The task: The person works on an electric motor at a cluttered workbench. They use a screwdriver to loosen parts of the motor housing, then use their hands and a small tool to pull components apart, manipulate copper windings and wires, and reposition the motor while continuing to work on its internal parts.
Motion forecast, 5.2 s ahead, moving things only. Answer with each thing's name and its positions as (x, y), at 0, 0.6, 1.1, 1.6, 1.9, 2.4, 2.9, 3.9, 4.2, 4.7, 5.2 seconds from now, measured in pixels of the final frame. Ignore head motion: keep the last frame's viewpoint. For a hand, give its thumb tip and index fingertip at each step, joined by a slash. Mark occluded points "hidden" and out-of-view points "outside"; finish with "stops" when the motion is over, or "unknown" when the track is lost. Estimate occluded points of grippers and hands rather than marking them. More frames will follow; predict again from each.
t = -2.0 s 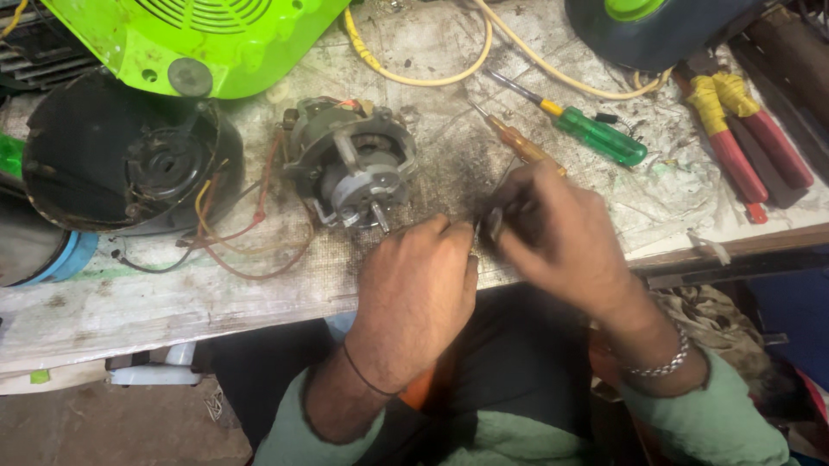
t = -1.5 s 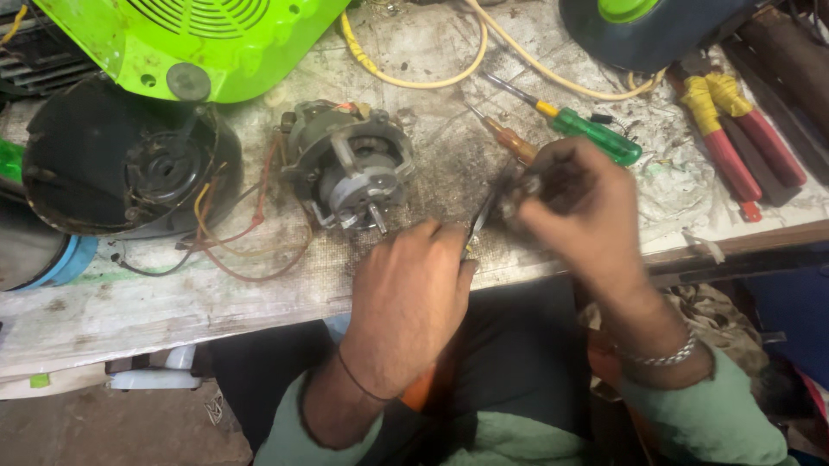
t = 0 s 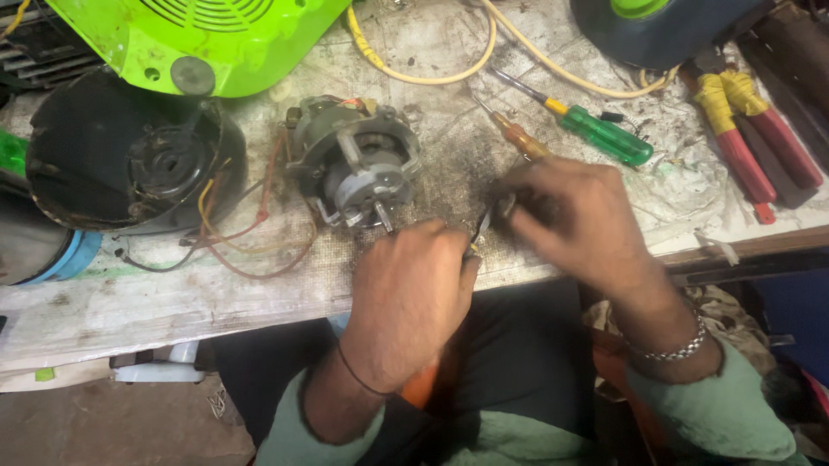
dark metal motor part: (522, 207) (517, 206) (516, 211) (523, 210) (522, 212) (521, 214) (523, 208) (545, 191) (540, 190) (527, 190) (543, 182)
left hand: (475, 261)/(455, 263) (475, 264)/(457, 263) (474, 260)/(457, 265) (475, 261)/(455, 267) (473, 262)/(454, 268) (473, 263)/(453, 266) (473, 267)/(453, 265) (451, 253)/(440, 263) (458, 258)/(443, 263) stops
right hand: (505, 197)/(498, 186) (499, 208)/(500, 185) (495, 206)/(488, 193) (513, 207)/(504, 195) (507, 211)/(497, 200) (506, 212)/(497, 205) (520, 205)/(510, 189) (537, 177)/(539, 161) (528, 183)/(536, 161) (518, 190)/(526, 158) (531, 174)/(555, 142)

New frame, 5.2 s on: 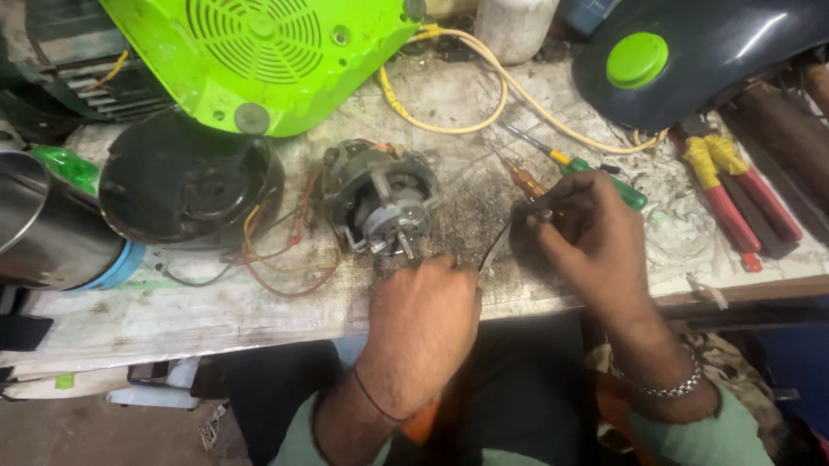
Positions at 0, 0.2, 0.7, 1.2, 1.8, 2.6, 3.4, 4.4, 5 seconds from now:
dark metal motor part: (547, 225) (537, 233) (530, 239) (528, 237) (521, 246) (521, 247) (523, 244) (528, 238) (556, 233)
right hand: (536, 217)/(557, 190) (525, 231)/(547, 195) (507, 251)/(527, 205) (509, 244)/(530, 203) (507, 250)/(523, 208) (505, 259)/(519, 203) (510, 256)/(525, 206) (514, 240)/(524, 203) (544, 235)/(543, 211)

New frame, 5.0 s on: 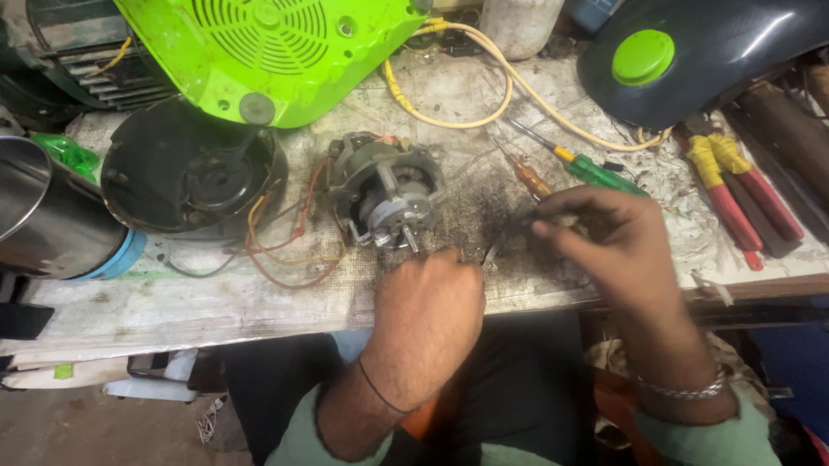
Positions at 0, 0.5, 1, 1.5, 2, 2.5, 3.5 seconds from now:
dark metal motor part: (557, 230) (526, 248) (516, 250) (515, 247) stops
right hand: (546, 233)/(544, 208) (517, 248)/(510, 228) (511, 258)/(507, 233) stops

